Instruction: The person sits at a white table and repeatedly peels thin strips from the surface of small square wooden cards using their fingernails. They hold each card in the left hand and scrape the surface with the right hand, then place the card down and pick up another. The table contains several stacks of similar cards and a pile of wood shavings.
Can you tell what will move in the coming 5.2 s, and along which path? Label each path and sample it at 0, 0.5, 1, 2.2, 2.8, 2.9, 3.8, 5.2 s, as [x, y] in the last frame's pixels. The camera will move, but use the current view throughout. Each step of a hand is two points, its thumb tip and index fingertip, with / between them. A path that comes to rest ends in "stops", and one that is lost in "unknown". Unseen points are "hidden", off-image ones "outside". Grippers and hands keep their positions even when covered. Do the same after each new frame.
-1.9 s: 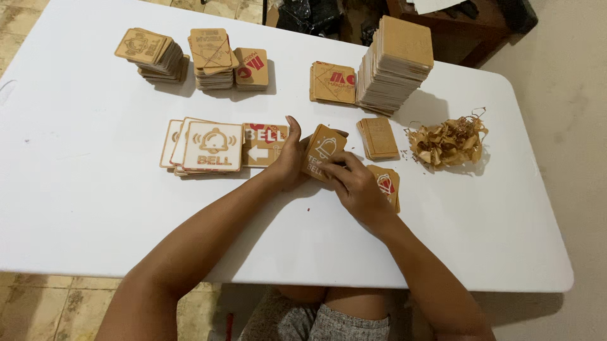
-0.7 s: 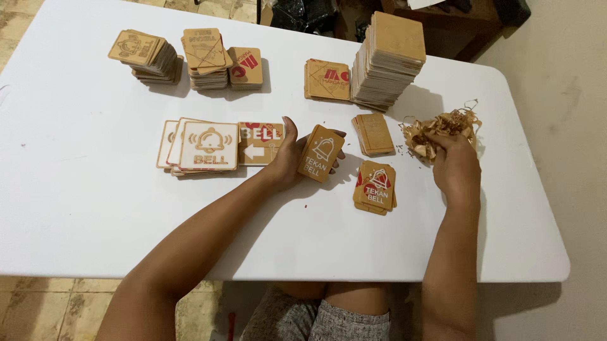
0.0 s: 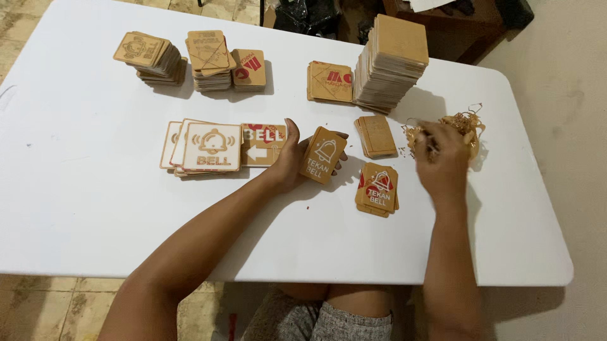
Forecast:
brown card with white bell and TEKAN BELL lettering: [323, 155] [324, 154] [324, 154] [374, 187] [369, 194] stops
brown card with bell outline: [378, 135] [378, 135] [378, 135] [378, 135] [378, 135] [376, 135] [355, 133] [324, 143]
left hand: [285, 119]/[341, 137] [286, 117]/[339, 138] [289, 116]/[341, 135] [332, 139]/[350, 149] [354, 184]/[360, 170] [354, 184]/[362, 163] [310, 143]/[320, 148] [288, 109]/[330, 113]
right hand: [422, 132]/[420, 119] [360, 158]/[349, 138] [347, 168]/[334, 157] [377, 214]/[375, 156] [360, 153]/[386, 124] [362, 152]/[392, 123] [347, 159]/[371, 118] [363, 154]/[351, 136]

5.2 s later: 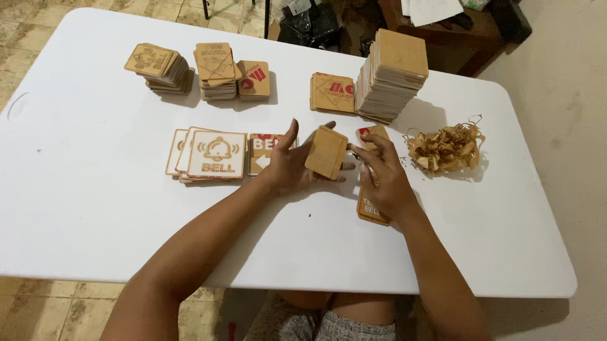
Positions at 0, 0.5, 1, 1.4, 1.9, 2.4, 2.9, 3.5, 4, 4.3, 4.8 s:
left hand: [292, 119]/[333, 123] [277, 117]/[321, 128] [287, 120]/[341, 132] [303, 121]/[345, 130] [308, 122]/[343, 129] [307, 124]/[345, 133] [316, 125]/[344, 143] [319, 127]/[343, 146] [318, 131]/[340, 149] stops
right hand: [364, 164]/[352, 145] [354, 170]/[340, 158] [350, 172]/[335, 159] [349, 172]/[336, 163] [348, 174]/[336, 168] [345, 177]/[334, 170] [343, 180]/[331, 173] [345, 179]/[335, 173] [344, 181]/[335, 175] stops

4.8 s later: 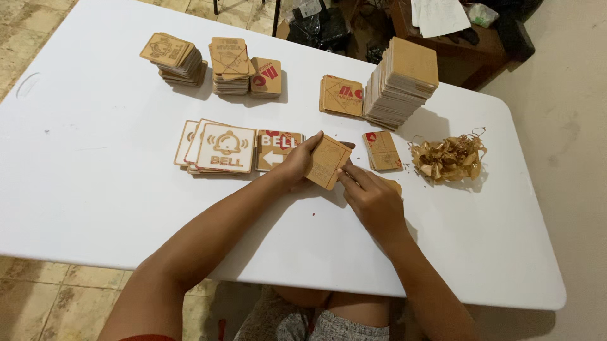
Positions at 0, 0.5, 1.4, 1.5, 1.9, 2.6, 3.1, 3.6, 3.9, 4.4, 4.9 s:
right hand: [347, 183]/[339, 176] [348, 183]/[339, 173] [352, 185]/[338, 172] [352, 184]/[338, 173] [354, 180]/[338, 168] [352, 178]/[339, 165] [346, 180]/[332, 168] [349, 175]/[336, 163] [360, 168]/[346, 154] [371, 164]/[357, 148] [372, 165]/[357, 150]

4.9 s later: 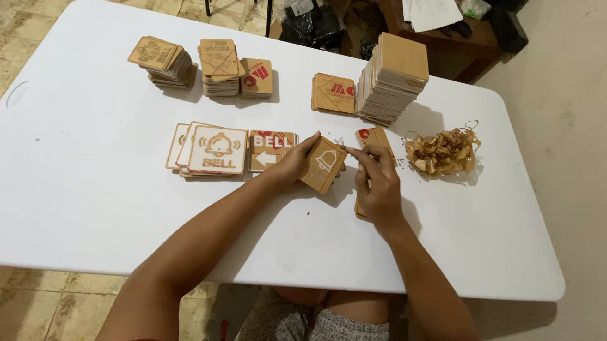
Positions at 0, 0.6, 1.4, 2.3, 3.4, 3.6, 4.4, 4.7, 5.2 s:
left hand: [323, 134]/[340, 155] [319, 132]/[346, 152] [330, 135]/[336, 142] [324, 142]/[340, 155] [325, 140]/[342, 151] [327, 139]/[344, 150] [326, 136]/[342, 157] [328, 136]/[338, 143] [332, 139]/[345, 152]
right hand: [364, 162]/[348, 147] [452, 167]/[447, 157] [347, 168]/[337, 158] [347, 169]/[337, 161] [347, 172]/[334, 163] stops

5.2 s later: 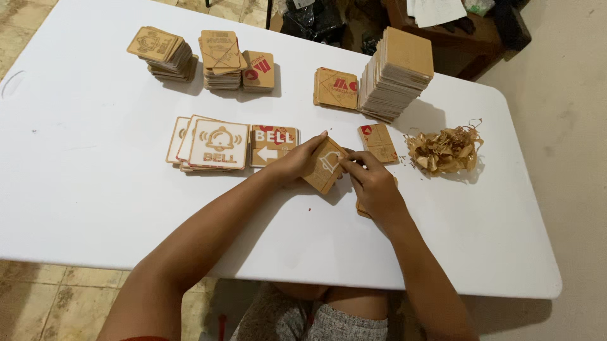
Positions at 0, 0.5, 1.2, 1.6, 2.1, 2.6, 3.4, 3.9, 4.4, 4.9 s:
right hand: [351, 171]/[337, 160] [353, 170]/[336, 154] [457, 159]/[451, 142] [458, 170]/[453, 147] [421, 141]/[414, 131] [344, 162]/[337, 153] [343, 166]/[333, 157] [341, 166]/[333, 155] [343, 170]/[330, 151] [352, 165]/[339, 150]

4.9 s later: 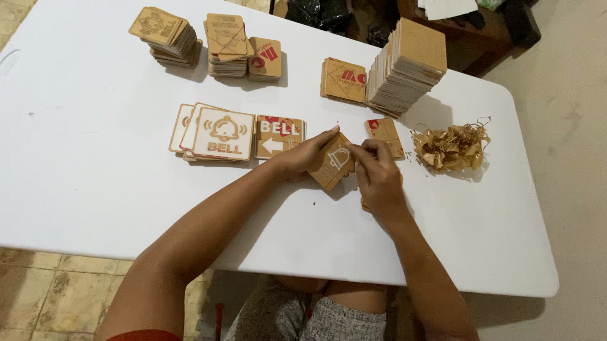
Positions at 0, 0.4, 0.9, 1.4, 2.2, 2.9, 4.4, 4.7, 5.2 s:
right hand: [361, 160]/[348, 144] [461, 146]/[456, 133] [466, 161]/[472, 148] [405, 146]/[399, 133] [417, 139]/[417, 127] [427, 142]/[427, 132] [348, 163]/[339, 152] [352, 160]/[342, 149] [349, 168]/[336, 153]

